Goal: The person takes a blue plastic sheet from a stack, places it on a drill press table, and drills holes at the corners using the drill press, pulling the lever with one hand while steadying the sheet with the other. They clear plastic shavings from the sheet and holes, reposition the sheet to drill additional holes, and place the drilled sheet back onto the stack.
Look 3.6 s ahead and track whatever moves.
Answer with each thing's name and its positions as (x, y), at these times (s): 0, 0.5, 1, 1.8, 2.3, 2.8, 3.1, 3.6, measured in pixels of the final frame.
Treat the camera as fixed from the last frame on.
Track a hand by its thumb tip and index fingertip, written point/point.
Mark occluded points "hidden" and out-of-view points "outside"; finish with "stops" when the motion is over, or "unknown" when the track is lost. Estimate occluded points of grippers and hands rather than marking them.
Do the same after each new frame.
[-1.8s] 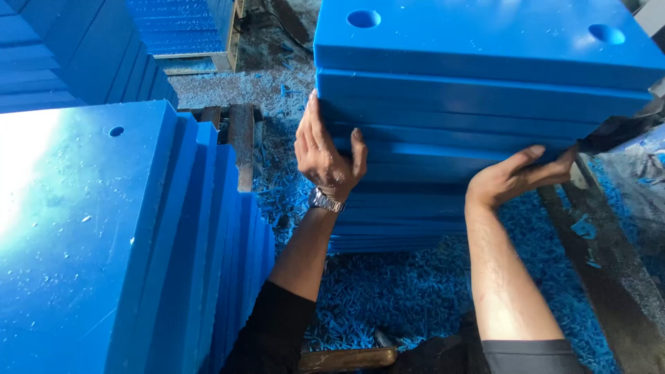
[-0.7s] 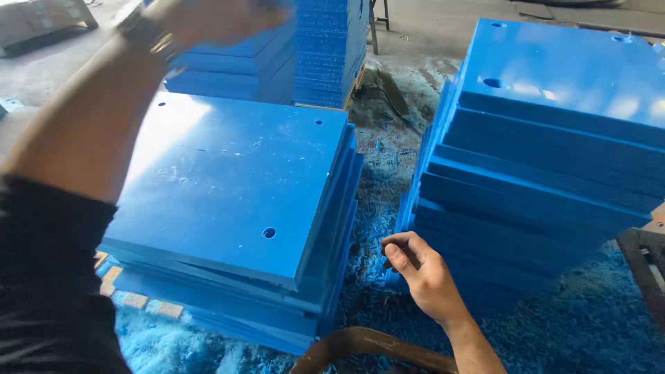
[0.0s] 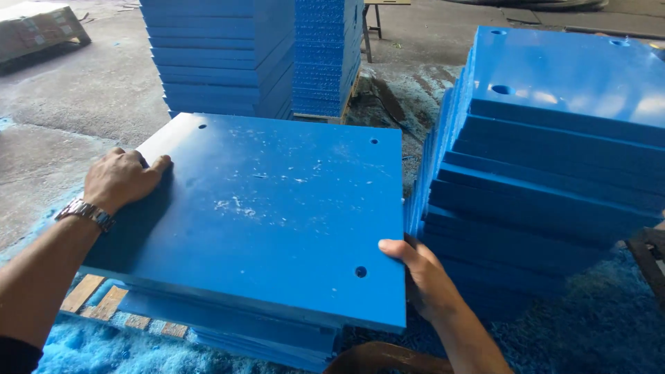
blue plastic sheet with corner holes: (260, 213) (288, 241) (350, 231) (384, 233) (388, 218) (394, 211) (388, 235) (410, 198)
left hand: (164, 157)/(140, 175) (194, 167)/(167, 179) (252, 161)/(226, 157) (329, 152)/(317, 170) (336, 157)/(330, 171) (347, 156)/(337, 167) (327, 171)/(320, 181) (343, 153)/(337, 163)
right hand: (385, 244)/(378, 245) (436, 284)/(423, 254) unknown

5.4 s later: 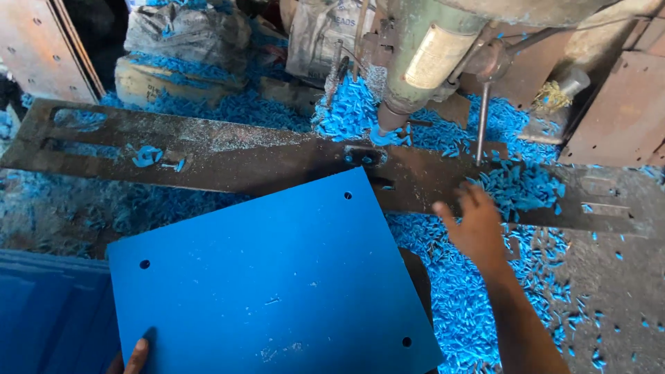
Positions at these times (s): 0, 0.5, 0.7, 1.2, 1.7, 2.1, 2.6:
blue plastic sheet with corner holes: hidden hidden hidden (275, 285) (298, 255) (299, 251) (304, 254)
right hand: (431, 202)/(452, 189) (328, 172)/(339, 165) (404, 202)/(430, 185) (430, 367)/(428, 329) (438, 316)/(444, 276) (437, 314)/(442, 270) (664, 58)/(660, 53)

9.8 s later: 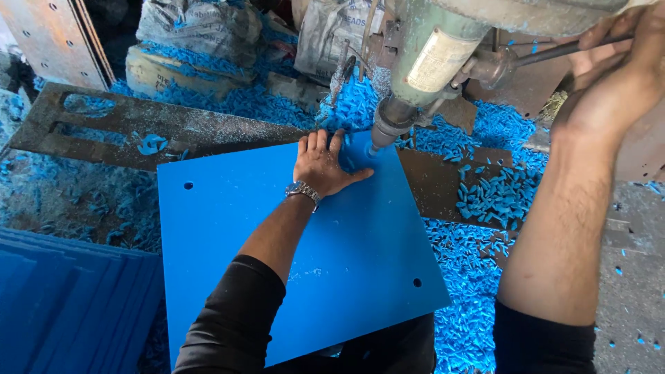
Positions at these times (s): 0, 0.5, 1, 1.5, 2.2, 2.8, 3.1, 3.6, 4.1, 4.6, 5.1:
right hand: (661, 19)/(626, 32) (651, 31)/(621, 46) (658, 37)/(618, 49) (653, 56)/(615, 69) (645, 72)/(607, 80) (638, 79)/(602, 86) (636, 82)/(598, 90) (631, 90)/(595, 98) (623, 104)/(588, 110) (616, 116)/(581, 120) (612, 123)/(577, 127)

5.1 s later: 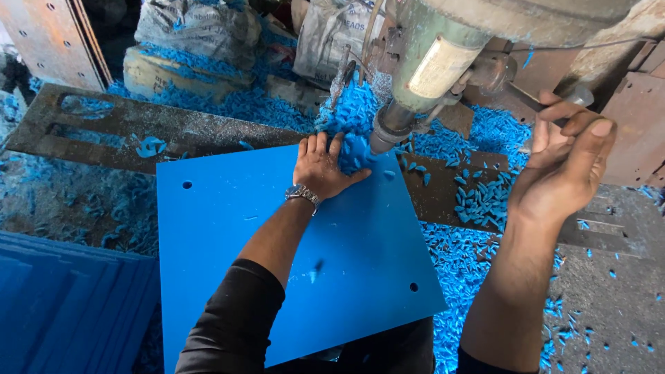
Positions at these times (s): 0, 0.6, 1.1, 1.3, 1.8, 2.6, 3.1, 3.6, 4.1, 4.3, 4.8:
blue plastic sheet with corner holes: (295, 247) (295, 247) (295, 247) (295, 248) (296, 248) (297, 248) (297, 255) (299, 285) stops
left hand: (368, 173)/(337, 133) (368, 172)/(339, 133) (367, 173)/(339, 134) (368, 172)/(338, 135) (367, 172)/(338, 134) (368, 171)/(338, 132) (367, 178)/(341, 138) (386, 226)/(364, 179) stops
right hand: (609, 133)/(575, 135) (605, 137)/(570, 140) (593, 145)/(559, 147) (587, 143)/(564, 143) (544, 140)/(564, 138) (609, 54)/(639, 15) (498, 156)/(464, 182) (404, 200)/(408, 193) (399, 198)/(407, 195) (401, 199)/(406, 192) (404, 200)/(400, 186)

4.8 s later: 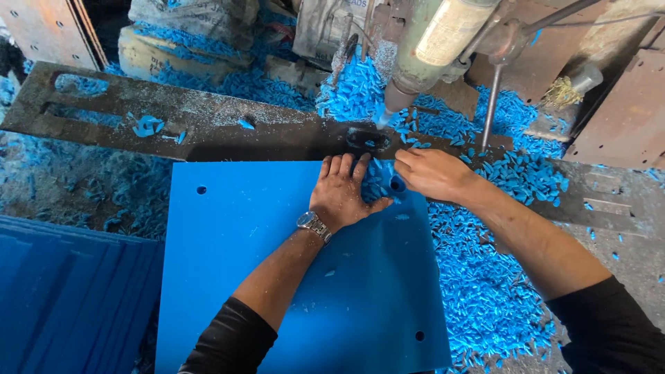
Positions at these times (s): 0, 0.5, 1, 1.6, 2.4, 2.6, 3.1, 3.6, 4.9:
left hand: (390, 202)/(366, 153) (388, 201)/(366, 155) (389, 201)/(367, 155) (391, 206)/(370, 157) (464, 357)/(461, 330) (443, 359)/(447, 326) (444, 360)/(450, 325) outside/(303, 334) (194, 249)/(177, 225)
right hand: (406, 177)/(402, 162) (410, 177)/(406, 160) (407, 178)/(407, 168) (398, 163)/(400, 157) (431, 208)/(432, 199) (406, 192)/(399, 183) (389, 172)/(390, 167) (407, 190)/(410, 166) (415, 345)/(431, 331)

